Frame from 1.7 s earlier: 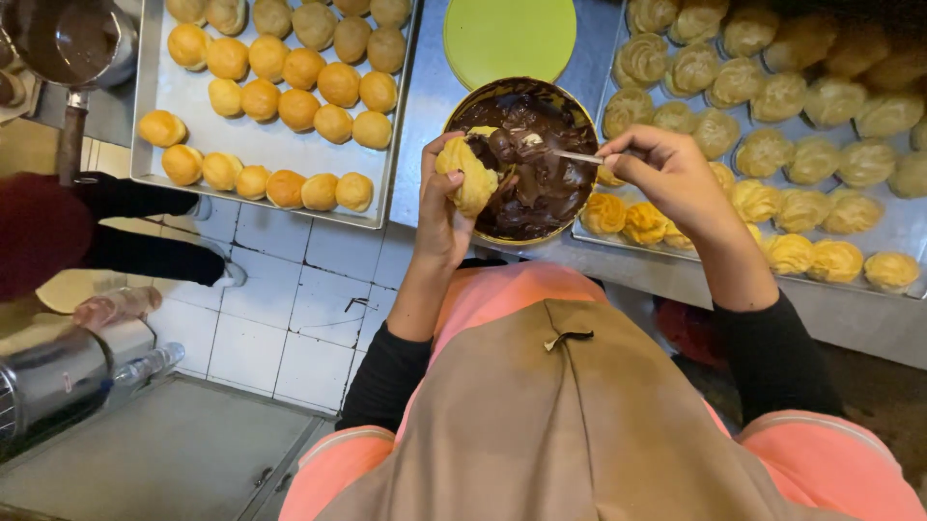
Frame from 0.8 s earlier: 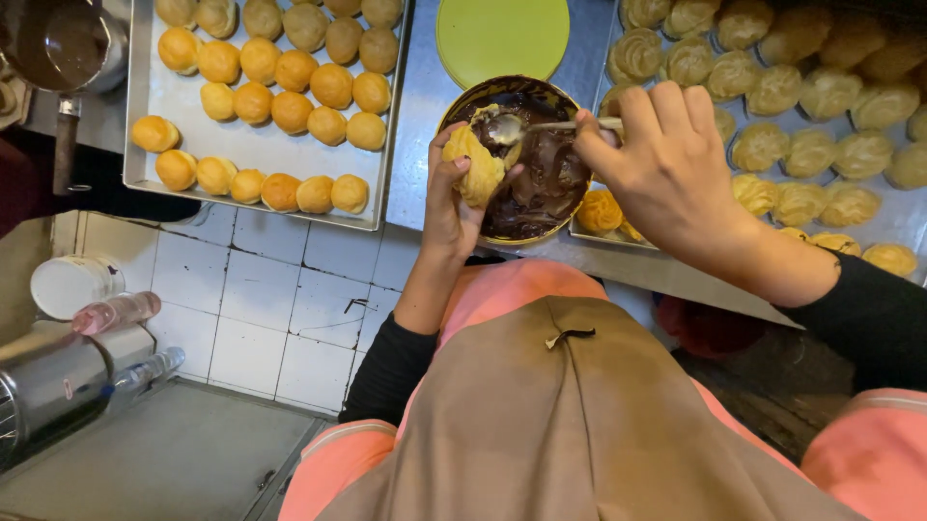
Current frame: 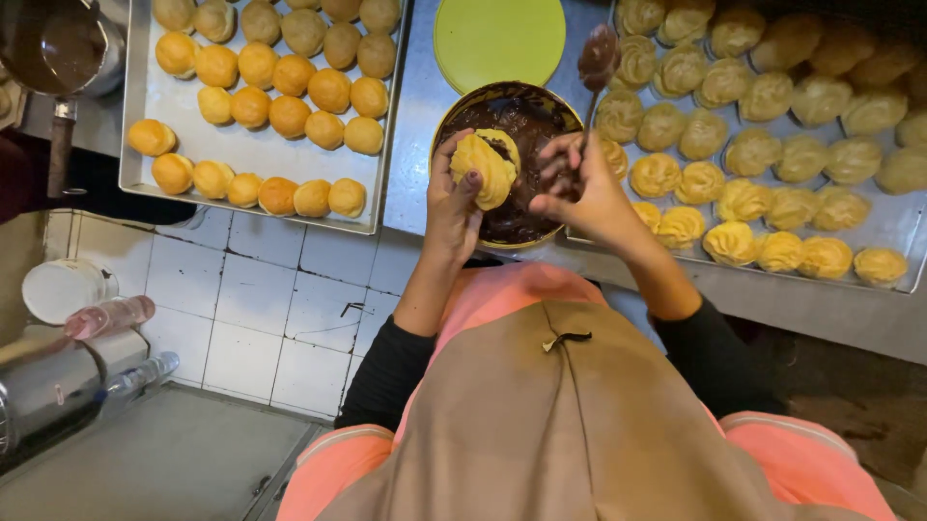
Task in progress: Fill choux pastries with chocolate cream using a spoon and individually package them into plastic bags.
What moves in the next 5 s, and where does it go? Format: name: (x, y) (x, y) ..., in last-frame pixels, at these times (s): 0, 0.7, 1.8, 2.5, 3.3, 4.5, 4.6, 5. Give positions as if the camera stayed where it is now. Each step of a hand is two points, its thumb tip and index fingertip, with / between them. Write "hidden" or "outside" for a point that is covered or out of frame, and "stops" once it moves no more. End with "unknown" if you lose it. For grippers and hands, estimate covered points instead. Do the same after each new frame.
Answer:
swirled choux pastry: (485, 166) (529, 217) (606, 206) (767, 174) stops
metal spoon: (591, 109) (650, 188) (690, 276) (674, 262) (495, 85) outside outside outside
round yellow lid: (500, 39) (500, 39) (500, 39) (500, 39) (500, 39) (420, 16) (407, 13) (388, 13)
left hand: (474, 168)/(465, 134) (534, 247)/(530, 180) (622, 218)/(607, 178) (643, 269)/(600, 238) (277, 133)/(245, 108) (384, 24)/(385, 36) (363, 17)/(375, 27) (343, 8)/(347, 9)
right hand: (530, 203)/(573, 165) (537, 245)/(591, 228) (675, 302)/(662, 300) (694, 289)/(676, 279) (510, 111)/(515, 125) (481, 27)/outside (477, 22)/outside (482, 29)/(499, 2)

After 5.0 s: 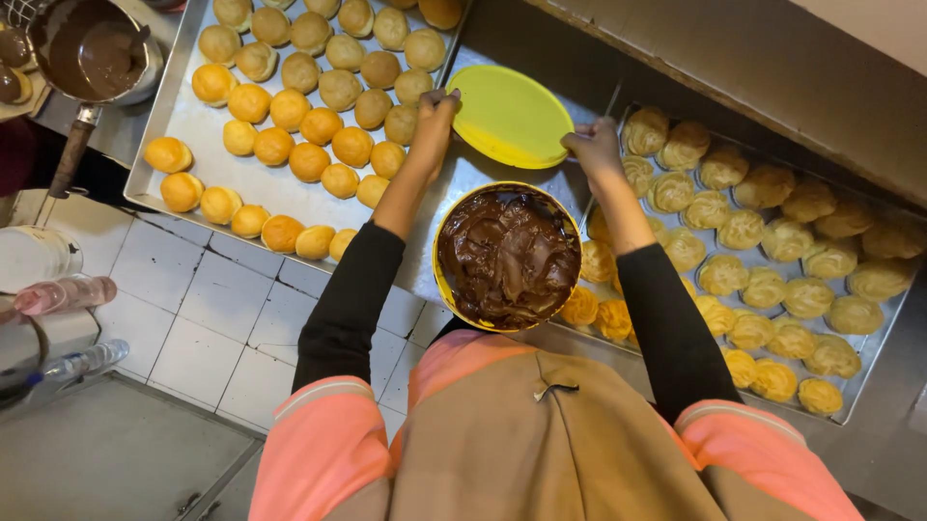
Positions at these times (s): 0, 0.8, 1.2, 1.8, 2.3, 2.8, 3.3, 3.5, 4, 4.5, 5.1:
metal spoon: (613, 98) hidden hidden hidden (392, 287) outside (166, 519) (172, 509) (138, 509) (166, 462) (371, 433)
round yellow lid: (510, 117) (514, 208) (517, 197) (513, 217) (494, 405) stops
white paper tissue: hidden hidden hidden hidden hidden hidden (249, 291) (259, 287) (186, 311) (181, 453) (399, 481)
left hand: (453, 95)/(449, 92) (453, 215)/(441, 216) (476, 222)/(445, 218) (518, 213)/(485, 163) (334, 420)/(277, 395) outside/(205, 482) (156, 510)/(194, 466) (160, 502)/(200, 463) (152, 477)/(157, 468) (200, 455)/(176, 430) (408, 463)/(392, 416)
right hand: (568, 141)/(587, 122) (581, 233)/(618, 225) (586, 231)/(619, 228) (544, 230)/(591, 218) (422, 308)/(428, 326) (244, 494)/(241, 484) (255, 304)/(246, 297) (273, 278)/(263, 276) (194, 323)/(190, 318) (190, 473)/(188, 437) (406, 456)/(407, 460)

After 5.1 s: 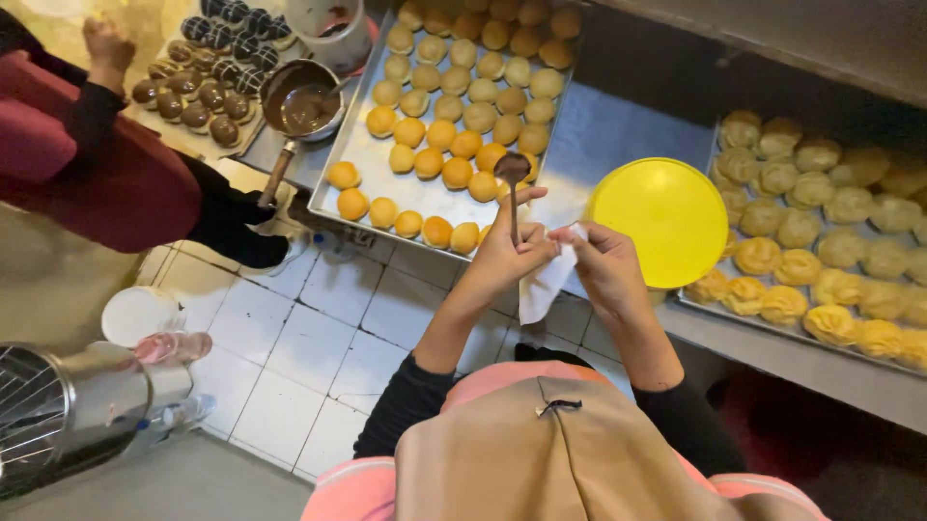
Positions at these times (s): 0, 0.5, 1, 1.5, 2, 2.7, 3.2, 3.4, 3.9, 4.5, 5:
metal spoon: (514, 214) (644, 194) (685, 235) (709, 241) (694, 217) (718, 229) (729, 251) (722, 258) (687, 250) (696, 237) (703, 226)
white paper tissue: (547, 275) (791, 174) (746, 153) (726, 217) outside (780, 179) (765, 220) (828, 194) (738, 221) (725, 244) (764, 206)
left hand: (560, 250)/(543, 189) (647, 234)/(668, 225) (686, 243)/(699, 247) (706, 255)/(693, 269) (677, 230)/(684, 254) (705, 238)/(708, 250) (708, 262)/(708, 280) (695, 263)/(696, 283) (674, 256)/(678, 254) (635, 231)/(664, 239) (673, 220)/(666, 238)
right hand: (563, 232)/(563, 239) (828, 203)/(839, 169) (708, 200)/(773, 153) (741, 219)/(751, 220) outside (799, 215)/(797, 189) (777, 229)/(778, 216) (837, 201)/(859, 191) (762, 242)/(744, 221) (746, 246)/(740, 244) (783, 217)/(776, 200)

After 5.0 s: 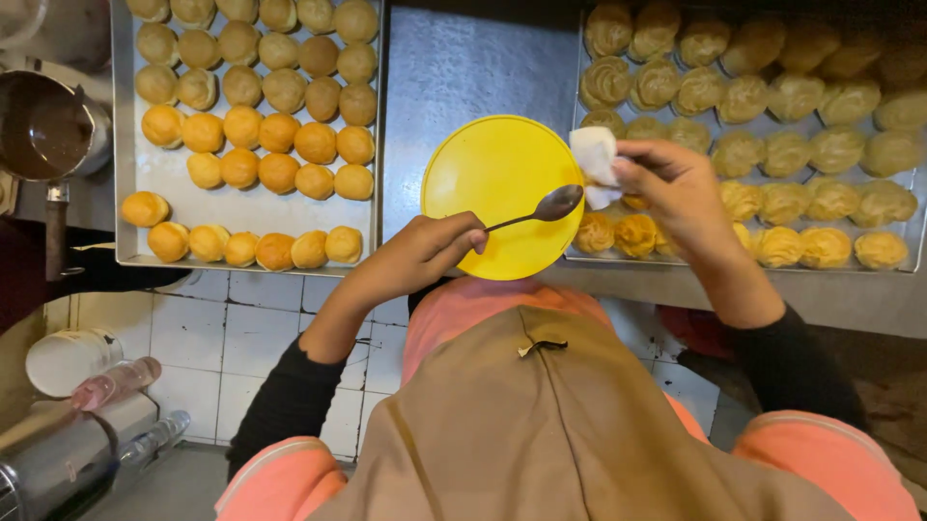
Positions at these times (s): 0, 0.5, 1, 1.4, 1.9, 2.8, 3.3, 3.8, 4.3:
metal spoon: (514, 221) (504, 227) (515, 210) (507, 246) (508, 253) (502, 220) (511, 203) (512, 225) (499, 218)
white paper tissue: (595, 162) (571, 205) (576, 144) (554, 216) (552, 229) (539, 217) (547, 174) (570, 177) (564, 189)
left hand: (476, 229)/(482, 245) (477, 234)/(484, 258) (490, 230)/(503, 252) (476, 261)/(484, 274) (478, 267)/(482, 270) (479, 237)/(493, 256) (491, 226)/(504, 245) (487, 245)/(498, 261) (473, 237)/(486, 255)
right hand: (617, 171)/(610, 149) (608, 213)/(576, 183) (577, 196)/(585, 141) (559, 243)/(554, 188) (545, 220)/(546, 224) (556, 213)/(536, 199) (546, 177)/(564, 166) (573, 160)/(562, 144) (581, 180)/(556, 166)

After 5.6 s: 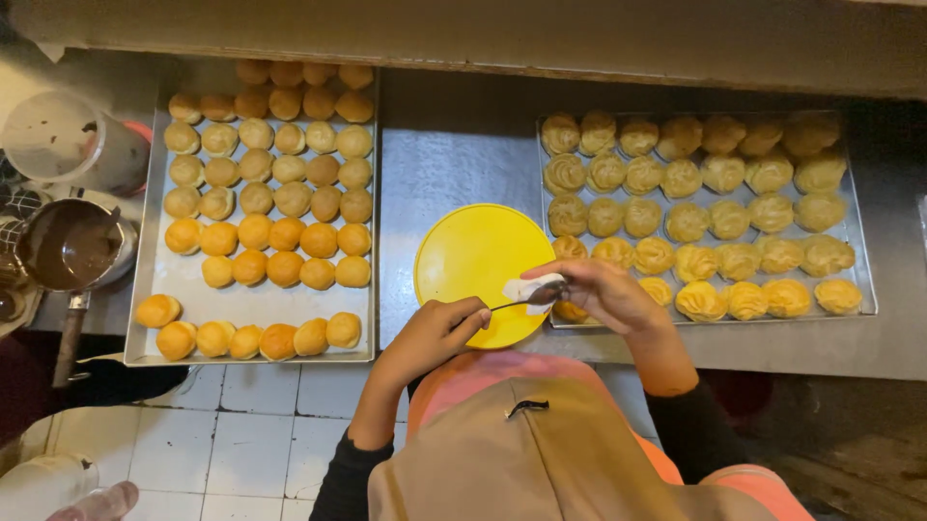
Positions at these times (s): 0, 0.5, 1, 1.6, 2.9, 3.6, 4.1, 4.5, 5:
metal spoon: (507, 305) (505, 257) (511, 261) (510, 250) (511, 289) (477, 199) (476, 176) (513, 218) (513, 218)
round yellow lid: (485, 275) (485, 275) (485, 275) (485, 275) (485, 275) (485, 275) (485, 275) (502, 171) (462, 181)
yellow tub of chocolate cream: (485, 285) (485, 285) (485, 285) (485, 285) (485, 285) (485, 285) (485, 285) (506, 187) (472, 195)
white paper tissue: (533, 289) (598, 228) (538, 233) (569, 188) hidden hidden hidden hidden hidden
left hand: (481, 313)/(482, 327) (480, 280)/(492, 282) (495, 281)/(505, 278) (488, 281)/(502, 270) (520, 310)/(532, 307) (496, 224)/(489, 207) (487, 206)/(480, 194) (458, 185)/(448, 193) (459, 181)/(454, 207)
right hand: (574, 262)/(531, 269) (623, 209)/(600, 210) (523, 257)/(515, 250) (568, 203)/(567, 208) (662, 351)/(641, 378) (703, 343)/(696, 340) (597, 314)/(602, 314) (570, 160)/(568, 168) (537, 182)/(545, 189)

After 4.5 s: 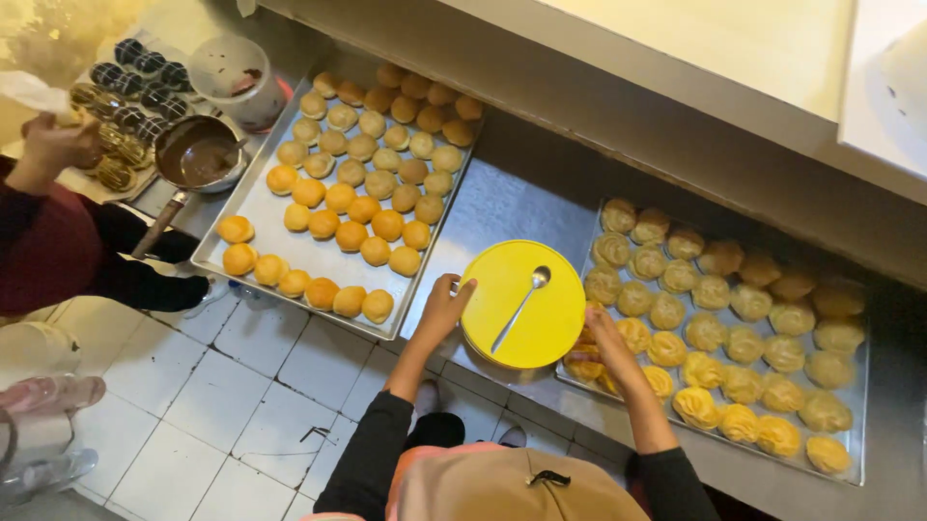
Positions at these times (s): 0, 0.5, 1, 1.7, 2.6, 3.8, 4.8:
round yellow lid: (523, 304) (479, 296) (194, 330) outside (225, 398) (250, 370) hidden
yellow tub of chocolate cream: (520, 318) (482, 310) (230, 341) outside (232, 402) (252, 373) hidden
left hand: (473, 279)/(460, 280) (475, 276)/(459, 296) (369, 343)/(366, 367) outside (275, 401)/(283, 408) (296, 359)/(306, 357) (300, 460)/(303, 454)
right hand: (588, 306)/(582, 310) (547, 311)/(553, 319) (473, 308)/(481, 309) (255, 482)/(272, 481) (349, 395)/(349, 401) (337, 415)/(340, 402) outside

